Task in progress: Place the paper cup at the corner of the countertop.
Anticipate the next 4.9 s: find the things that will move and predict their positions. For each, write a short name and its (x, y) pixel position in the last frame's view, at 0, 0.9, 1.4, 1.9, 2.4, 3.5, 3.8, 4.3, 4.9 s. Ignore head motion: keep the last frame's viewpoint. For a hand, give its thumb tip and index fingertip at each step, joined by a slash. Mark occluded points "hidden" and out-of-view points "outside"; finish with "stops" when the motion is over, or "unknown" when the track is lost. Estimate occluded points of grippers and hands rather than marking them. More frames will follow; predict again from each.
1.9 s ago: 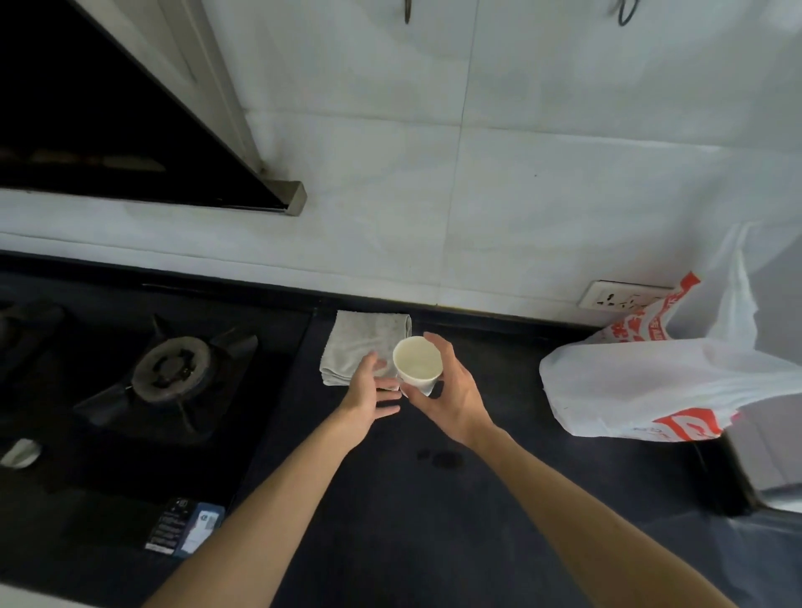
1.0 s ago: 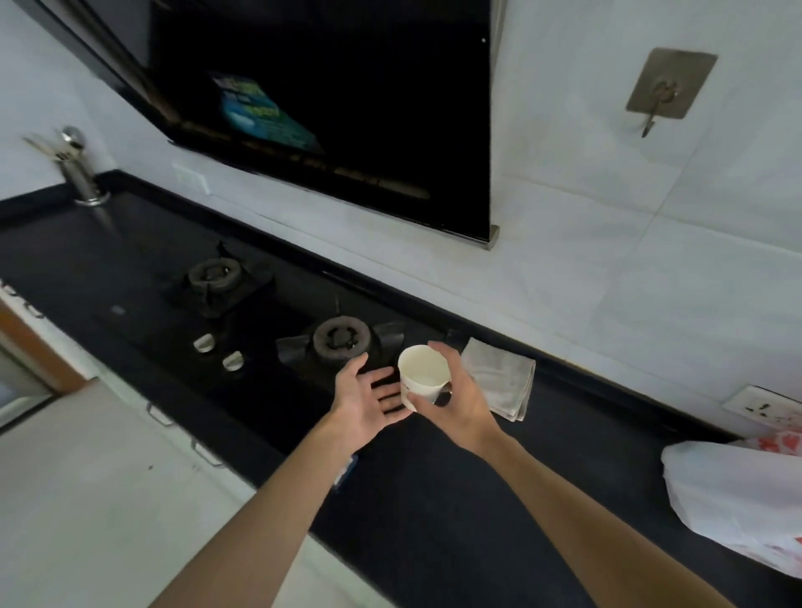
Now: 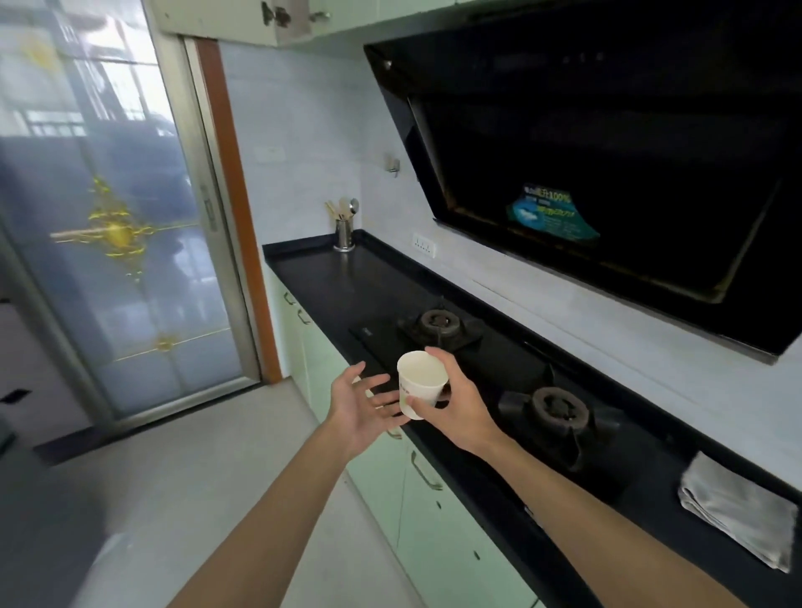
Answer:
white paper cup: (422, 381) (292, 297) (297, 265) (284, 246) (271, 232) (295, 212) (316, 211) (349, 222) (355, 244)
left hand: (371, 367)/(394, 381) (259, 305)/(281, 316) (267, 274)/(285, 285) (262, 254)/(280, 266) (258, 239)/(273, 249) (286, 219)/(296, 229) (309, 219)/(319, 230) (349, 232)/(357, 243) (360, 252)/(365, 265)
right hand: (407, 402)/(423, 351) (286, 322)/(291, 286) (292, 288)/(296, 256) (283, 267)/(289, 241) (272, 252)/(280, 229) (294, 229)/(303, 213) (317, 229)/(326, 213) (348, 238)/(364, 228) (353, 259)/(370, 254)

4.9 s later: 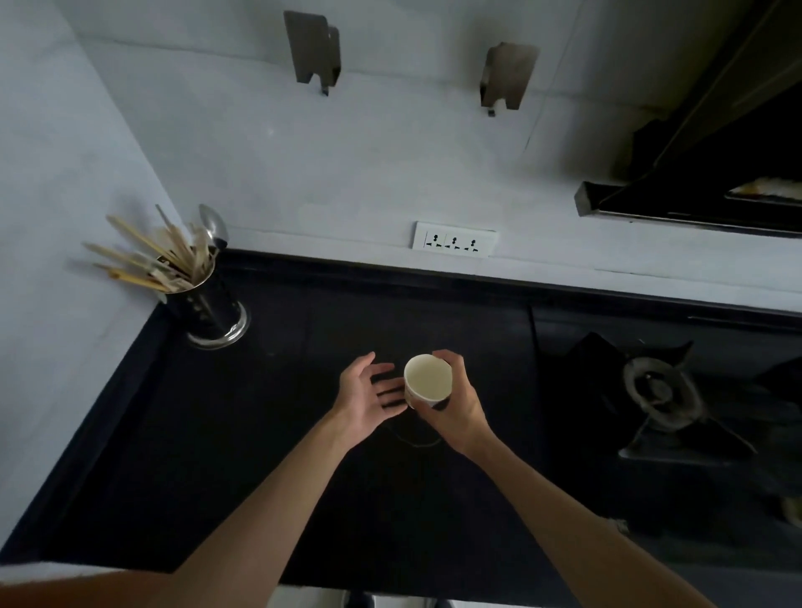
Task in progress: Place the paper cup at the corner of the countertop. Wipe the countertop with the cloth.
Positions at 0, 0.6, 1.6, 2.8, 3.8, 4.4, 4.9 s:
white paper cup: (429, 380) (421, 385) (428, 400) hidden hidden hidden hidden
left hand: (375, 357)/(396, 370) (382, 362)/(396, 373) (488, 361)/(481, 315) outside outside outside outside
right hand: (411, 399)/(434, 357) (407, 403)/(429, 367) (522, 391)/(551, 345) outside outside outside outside

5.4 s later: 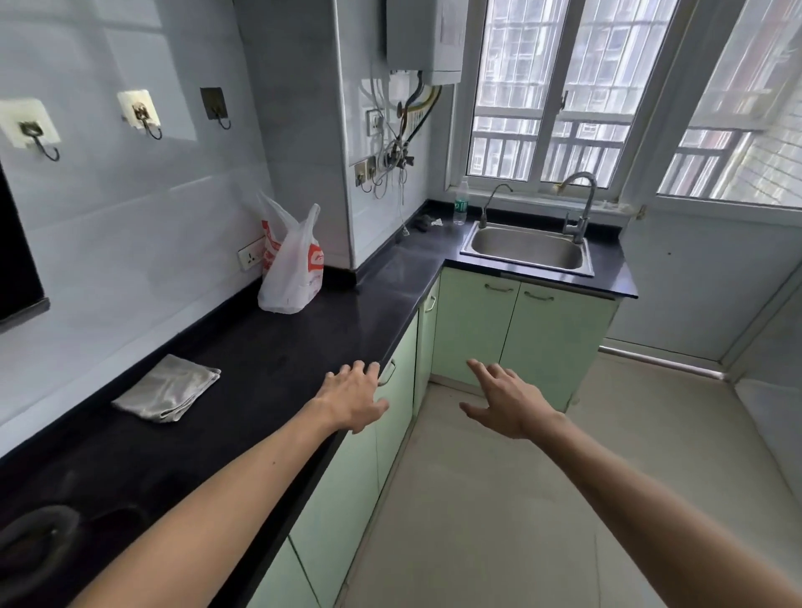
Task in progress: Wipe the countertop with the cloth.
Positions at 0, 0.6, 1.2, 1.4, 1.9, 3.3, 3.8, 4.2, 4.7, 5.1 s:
folded light grey cloth: (168, 387) (168, 387) (168, 387) (168, 387) (168, 387) (168, 387) (170, 388) (178, 394) (234, 393) (285, 384)
left hand: (385, 397)/(371, 367) (399, 349)/(386, 321) (382, 305)/(372, 284) (370, 297)/(359, 278) (323, 290)/(303, 278) (261, 424)/(226, 433) (259, 430)/(224, 430) stops
right hand: (460, 401)/(469, 356) (453, 346)/(459, 311) (432, 293)/(436, 267) (416, 285)/(419, 261) (367, 273)/(360, 253) (264, 366)/(245, 356) (178, 381)/(162, 377) (168, 405)/(143, 400) (210, 398)/(187, 394) (263, 390)/(237, 383)

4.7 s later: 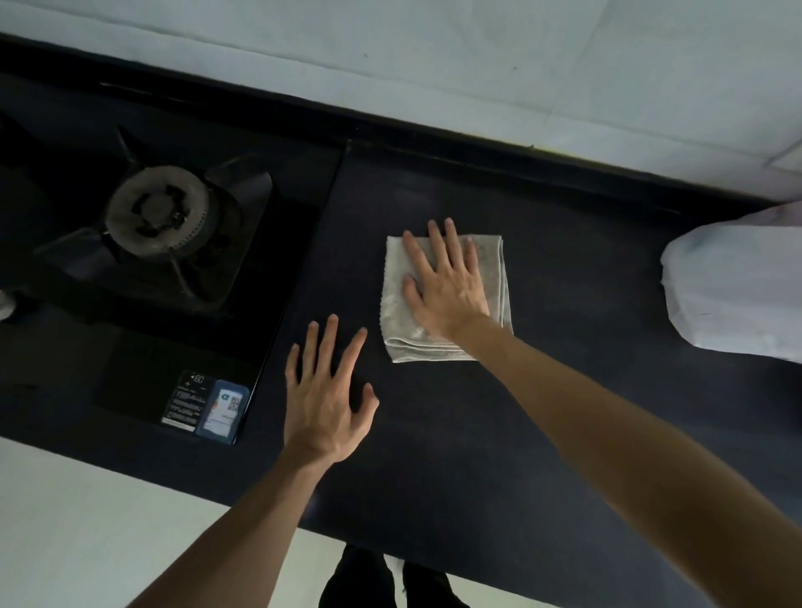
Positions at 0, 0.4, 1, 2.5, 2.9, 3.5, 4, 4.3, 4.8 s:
folded light grey cloth: (446, 298) (476, 386) (537, 320) (482, 323) (458, 401) (459, 401) (631, 456) (499, 302) (540, 263)
right hand: (410, 277)/(415, 236) (442, 359)/(447, 307) (511, 300)/(525, 254) (447, 306)/(460, 258) (419, 389)/(426, 333) (423, 389)/(428, 332) (592, 433)/(617, 381) (467, 286)/(488, 242) (511, 247)/(523, 205)

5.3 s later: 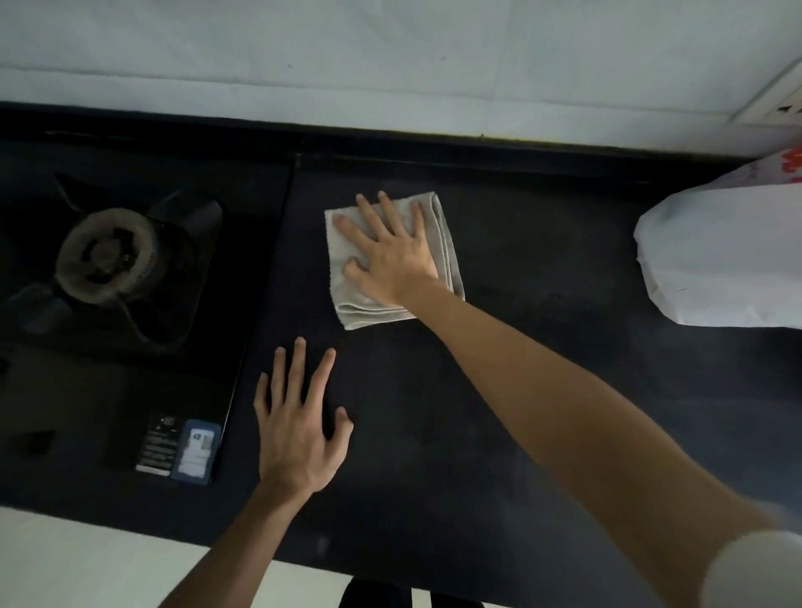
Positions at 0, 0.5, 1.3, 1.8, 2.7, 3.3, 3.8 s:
folded light grey cloth: (392, 259) (541, 428) (532, 334) (466, 380) (361, 219) (339, 212) (339, 211)
right hand: (354, 257)/(348, 215) (498, 423)/(493, 362) (496, 323)/(503, 271) (424, 383)/(420, 326) (320, 214)/(326, 172) (296, 212)/(297, 172) (316, 218)/(318, 182)

